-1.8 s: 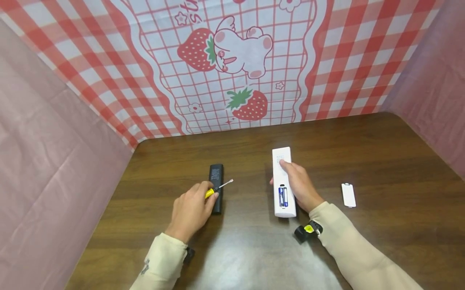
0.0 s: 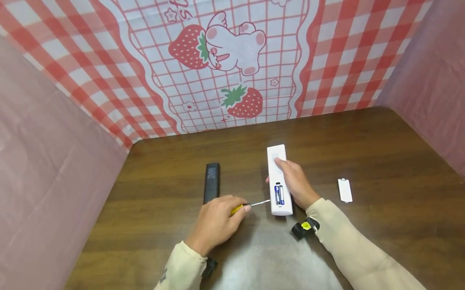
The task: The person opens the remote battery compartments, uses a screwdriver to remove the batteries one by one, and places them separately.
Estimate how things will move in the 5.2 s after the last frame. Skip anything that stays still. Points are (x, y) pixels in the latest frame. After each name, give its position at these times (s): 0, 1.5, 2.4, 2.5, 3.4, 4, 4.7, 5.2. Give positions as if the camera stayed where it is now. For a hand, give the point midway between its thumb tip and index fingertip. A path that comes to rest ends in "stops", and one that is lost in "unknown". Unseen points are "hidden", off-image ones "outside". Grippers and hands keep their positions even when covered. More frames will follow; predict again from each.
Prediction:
yellow-handled screwdriver: (246, 205) (261, 211) stops
left hand: (253, 205) (270, 210) stops

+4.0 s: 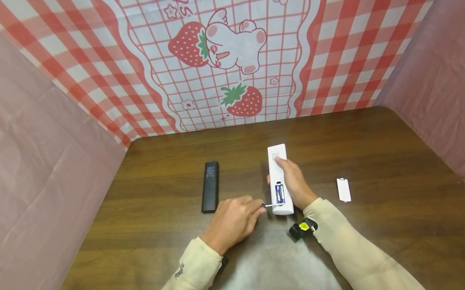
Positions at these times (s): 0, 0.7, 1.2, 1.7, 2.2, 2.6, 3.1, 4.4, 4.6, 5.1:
yellow-handled screwdriver: (259, 207) (260, 207) (260, 206) (261, 205) (258, 204) (252, 198) (252, 199) (252, 200) (252, 199) (254, 196)
blue and silver battery: (282, 193) (283, 192) (282, 191) (285, 191) (285, 189) (282, 187) (281, 189) (246, 277) stops
left hand: (267, 208) (267, 207) (267, 207) (268, 206) (264, 204) (257, 199) (257, 200) (259, 201) (259, 200) (261, 197)

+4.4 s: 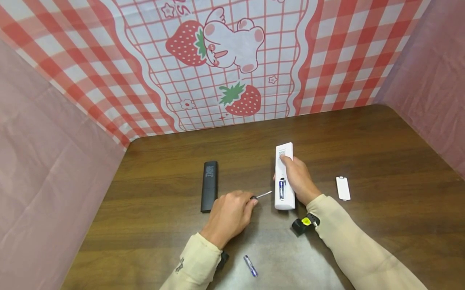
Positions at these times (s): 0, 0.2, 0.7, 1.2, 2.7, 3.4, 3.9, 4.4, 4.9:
yellow-handled screwdriver: (251, 199) (251, 198) (253, 195) (254, 193) (259, 186) (259, 185) (260, 188) (265, 197) (260, 189)
left hand: (258, 201) (258, 199) (260, 196) (262, 192) (264, 185) (264, 185) (264, 189) (270, 197) (266, 189)

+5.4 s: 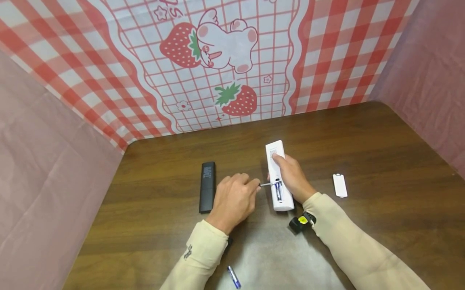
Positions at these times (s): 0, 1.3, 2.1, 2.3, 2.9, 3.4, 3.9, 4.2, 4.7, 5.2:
left hand: (261, 186) (258, 194) (257, 195) (258, 194) (260, 194) (258, 193) (259, 190) (258, 189) (262, 192) (263, 192)
right hand: (276, 159) (271, 164) (268, 167) (269, 166) (269, 166) (273, 162) (279, 159) stops

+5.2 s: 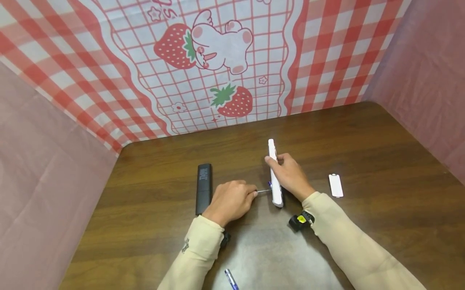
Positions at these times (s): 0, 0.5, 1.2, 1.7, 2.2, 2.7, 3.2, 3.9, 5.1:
yellow-handled screwdriver: (253, 192) (253, 194) (250, 193) (246, 190) (239, 188) (232, 186) (228, 186) (211, 184) (185, 187)
blue and silver battery: (272, 190) (269, 210) stops
left hand: (259, 193) (260, 194) (258, 192) (255, 189) (248, 187) (240, 184) (236, 183) (220, 180) (194, 182)

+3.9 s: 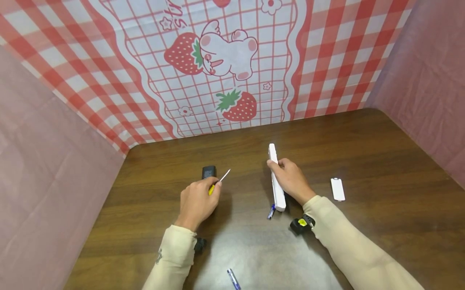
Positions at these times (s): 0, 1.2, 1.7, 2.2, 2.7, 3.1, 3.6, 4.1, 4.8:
yellow-handled screwdriver: (216, 185) (190, 187) (187, 188) (183, 187) (178, 191) (178, 196) (178, 197) stops
left hand: (224, 182) (199, 183) (195, 184) (191, 183) (187, 184) (187, 188) (186, 188) stops

